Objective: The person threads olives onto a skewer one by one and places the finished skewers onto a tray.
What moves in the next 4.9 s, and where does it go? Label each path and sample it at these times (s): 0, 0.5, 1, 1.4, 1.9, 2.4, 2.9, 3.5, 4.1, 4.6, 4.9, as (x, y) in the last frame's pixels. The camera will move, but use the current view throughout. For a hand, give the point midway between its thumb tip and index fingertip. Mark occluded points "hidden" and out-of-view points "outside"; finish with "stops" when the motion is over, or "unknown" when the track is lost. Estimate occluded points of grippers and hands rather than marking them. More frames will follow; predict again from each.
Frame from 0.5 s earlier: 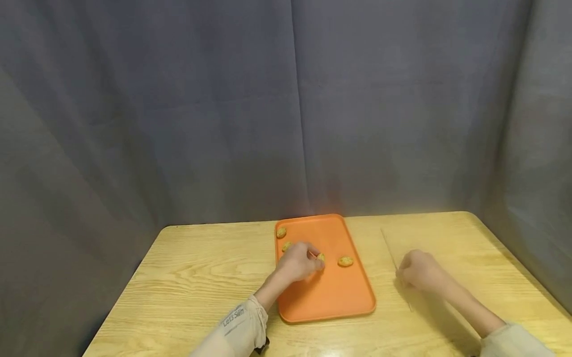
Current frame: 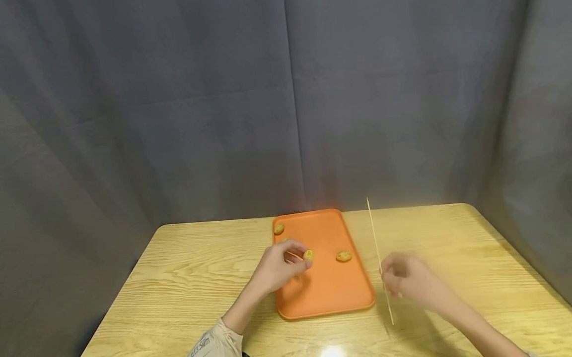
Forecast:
thin wooden skewer: (380, 261) (365, 241) (352, 247) (336, 259) (334, 261) (331, 264) (329, 265) (328, 265) (322, 260) (309, 251) (302, 243)
green olive: (308, 256) (302, 244) (289, 236) (287, 236) (284, 236) (287, 237) (293, 241) (297, 243) (304, 246) stops
left hand: (310, 253) (303, 241) (291, 232) (289, 231) (288, 229) (291, 232) (297, 235) (301, 238) (306, 243) stops
right hand: (378, 271) (372, 265) (378, 262) (368, 274) (367, 276) (364, 280) (360, 283) (357, 283) (350, 281) (336, 268) (328, 262)

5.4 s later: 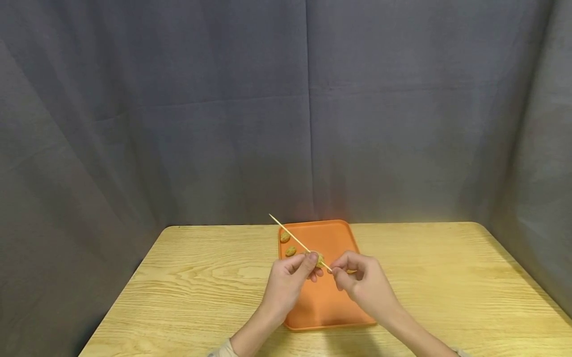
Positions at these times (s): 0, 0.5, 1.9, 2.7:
thin wooden skewer: (305, 247) (294, 240) (315, 227) (355, 208)
green olive: (317, 260) (297, 243) (320, 232) (358, 214)
left hand: (319, 257) (300, 237) (313, 242) (349, 260)
right hand: (330, 267) (336, 268) (351, 254) (382, 237)

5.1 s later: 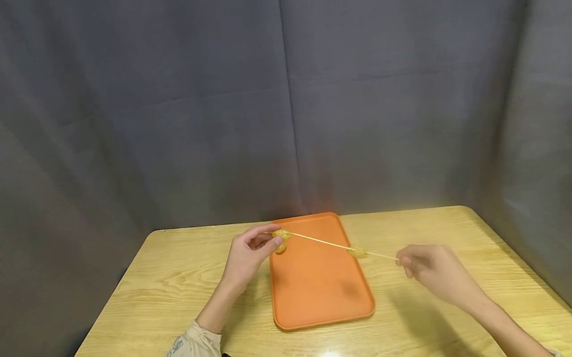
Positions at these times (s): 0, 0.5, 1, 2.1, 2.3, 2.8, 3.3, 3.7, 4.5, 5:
thin wooden skewer: (346, 248) (344, 250) (343, 255) (334, 261) (333, 262) (331, 265) (329, 267) (326, 268) (321, 270) (318, 266)
green olive: (358, 253) (357, 255) (355, 259) (347, 266) (346, 267) (344, 269) (341, 271) (338, 273) (331, 275) (328, 272)
green olive: (282, 235) (283, 236) (285, 242) (292, 250) (294, 252) (296, 256) (301, 259) (304, 262) stops
left hand: (282, 231) (283, 231) (287, 237) (293, 245) (293, 246) (295, 250) (299, 253) (303, 257) (310, 262) (320, 261)
right hand: (394, 259) (393, 259) (393, 263) (382, 269) (382, 270) (380, 272) (379, 274) (374, 277) (369, 282) (367, 278)

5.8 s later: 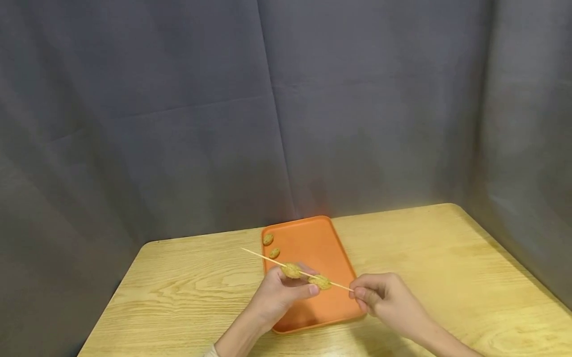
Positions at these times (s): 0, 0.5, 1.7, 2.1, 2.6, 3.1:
thin wooden skewer: (301, 272) (302, 262) (314, 253) (329, 233) (343, 224) (346, 224)
green olive: (320, 283) (320, 273) (331, 263) (345, 244) (358, 236) (359, 235)
green olive: (291, 271) (292, 259) (310, 254) (326, 233) (340, 225) (341, 224)
left hand: (318, 277) (309, 261) (302, 255) (282, 241) (275, 240) (276, 247)
right hand: (348, 289) (349, 280) (358, 271) (371, 257) (381, 248) (382, 249)

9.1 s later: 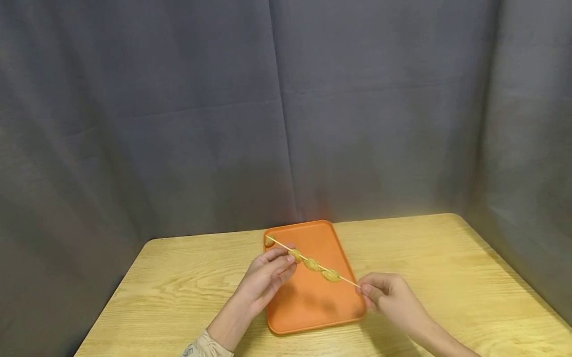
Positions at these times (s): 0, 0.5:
left hand: (295, 249) (288, 238)

